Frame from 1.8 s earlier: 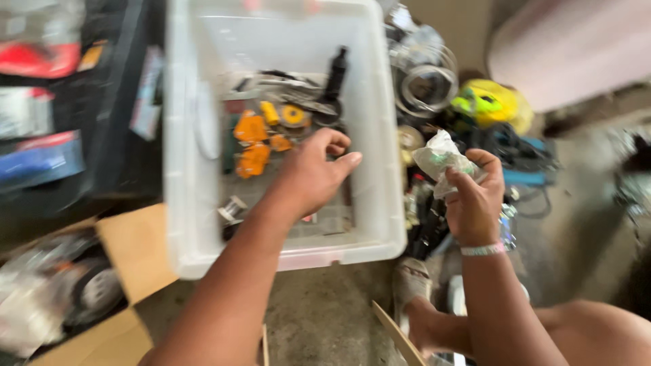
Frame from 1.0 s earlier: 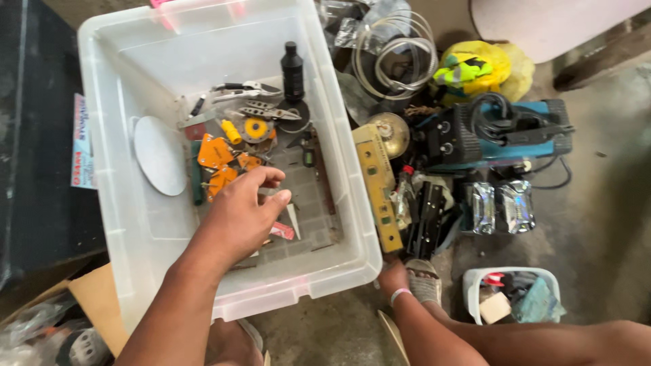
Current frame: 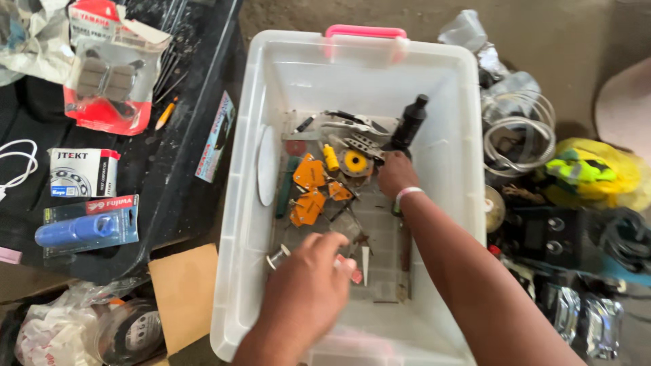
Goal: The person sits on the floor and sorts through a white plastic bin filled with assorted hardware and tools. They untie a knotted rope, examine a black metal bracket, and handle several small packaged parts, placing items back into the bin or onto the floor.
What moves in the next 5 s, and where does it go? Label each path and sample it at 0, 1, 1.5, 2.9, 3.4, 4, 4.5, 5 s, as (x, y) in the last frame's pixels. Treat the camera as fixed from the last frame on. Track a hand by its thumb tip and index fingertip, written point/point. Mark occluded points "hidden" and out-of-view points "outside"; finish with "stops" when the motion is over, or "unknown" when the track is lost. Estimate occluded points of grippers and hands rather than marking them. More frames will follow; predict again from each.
metal pruning shears and cutters: (356, 133) (354, 121) (342, 123) (474, 335) (489, 299) outside (514, 255) hidden
left hand: (347, 260)/(341, 240) (362, 284)/(364, 271) (371, 287)/(368, 273) (443, 244)/(497, 236) (476, 235)/(501, 242) outside (565, 322)/(615, 289) (454, 247)/(437, 185)
right hand: (381, 167)/(383, 158) (369, 132)/(369, 124) (357, 137)/(362, 128) outside/(479, 360) (523, 358)/(482, 348) outside/(610, 342) (501, 276)/(505, 261) (423, 249)/(422, 251)

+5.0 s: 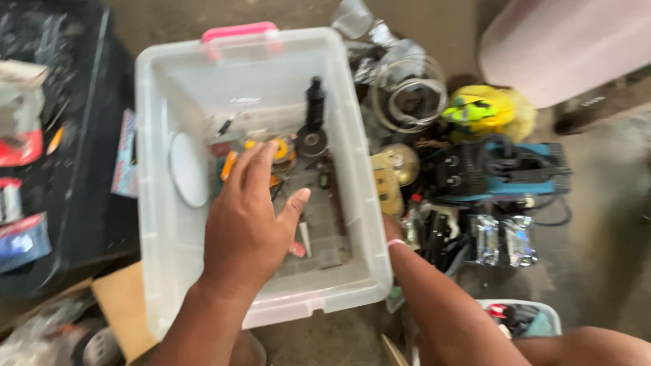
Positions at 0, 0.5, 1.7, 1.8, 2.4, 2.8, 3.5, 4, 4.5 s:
spool of solder wire: hidden hidden hidden hidden (272, 200) (334, 211) (439, 203) (398, 206) (394, 205)
paintbrush with black bristles and wooden handle: hidden hidden hidden hidden (274, 207) (285, 226) (312, 216) (282, 204) (242, 200)
left hand: (303, 196)/(273, 147) (193, 214)/(151, 176) (163, 243)/(126, 212) (169, 242)/(135, 211) (263, 235)/(236, 230) (285, 196)/(287, 196) (329, 215)/(325, 184) (294, 196)/(289, 171) (238, 203)/(225, 180)
right hand: (362, 218)/(364, 221) (391, 180)/(394, 182) (260, 252)/(255, 238) (260, 251)/(255, 237) (271, 221)/(279, 183) (339, 229)/(341, 184) (424, 209)/(443, 192) (395, 217)/(403, 196) (309, 196)/(311, 194)

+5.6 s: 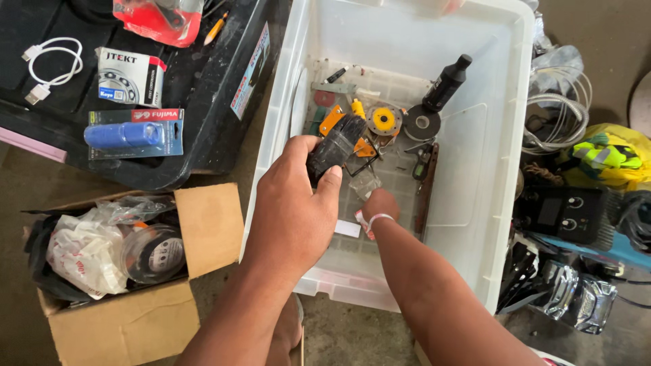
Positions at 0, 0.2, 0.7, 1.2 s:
paintbrush with black bristles and wooden handle: (330, 158) (334, 157) (349, 160) (346, 154)
white tapered plastic nozzle: hidden hidden (387, 183) (380, 251)
left hand: (337, 167)/(319, 145) (341, 166)/(324, 145) (356, 172)/(336, 144) (352, 167)/(332, 141)
right hand: (368, 205)/(372, 202) (370, 203)/(375, 199) (381, 192)/(380, 192) (395, 253)/(387, 249)

